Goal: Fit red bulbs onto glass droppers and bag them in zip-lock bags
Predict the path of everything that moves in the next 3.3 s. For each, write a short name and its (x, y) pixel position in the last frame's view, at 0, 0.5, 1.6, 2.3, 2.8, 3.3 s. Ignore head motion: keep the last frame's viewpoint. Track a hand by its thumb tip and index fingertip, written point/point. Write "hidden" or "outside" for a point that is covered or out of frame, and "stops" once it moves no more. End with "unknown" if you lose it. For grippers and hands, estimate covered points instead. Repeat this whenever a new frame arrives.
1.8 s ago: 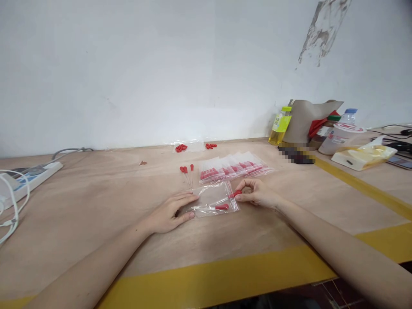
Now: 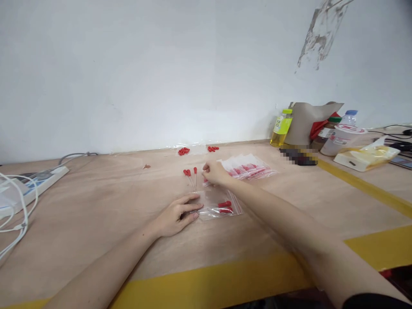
glass dropper with red bulb: (196, 177) (200, 171) (229, 197) (217, 201) hidden hidden
glass dropper with red bulb: (191, 179) (191, 179) (191, 179) (191, 179) (199, 170) (207, 162)
left hand: (197, 215)/(205, 206) (196, 215)/(204, 206) (198, 214)/(203, 196) (196, 214)/(205, 203) (192, 216)/(200, 205) (191, 216)/(200, 205)
right hand: (204, 172)/(203, 171) (194, 155)/(196, 155) (234, 199)/(237, 193) (227, 175)/(227, 175) unknown

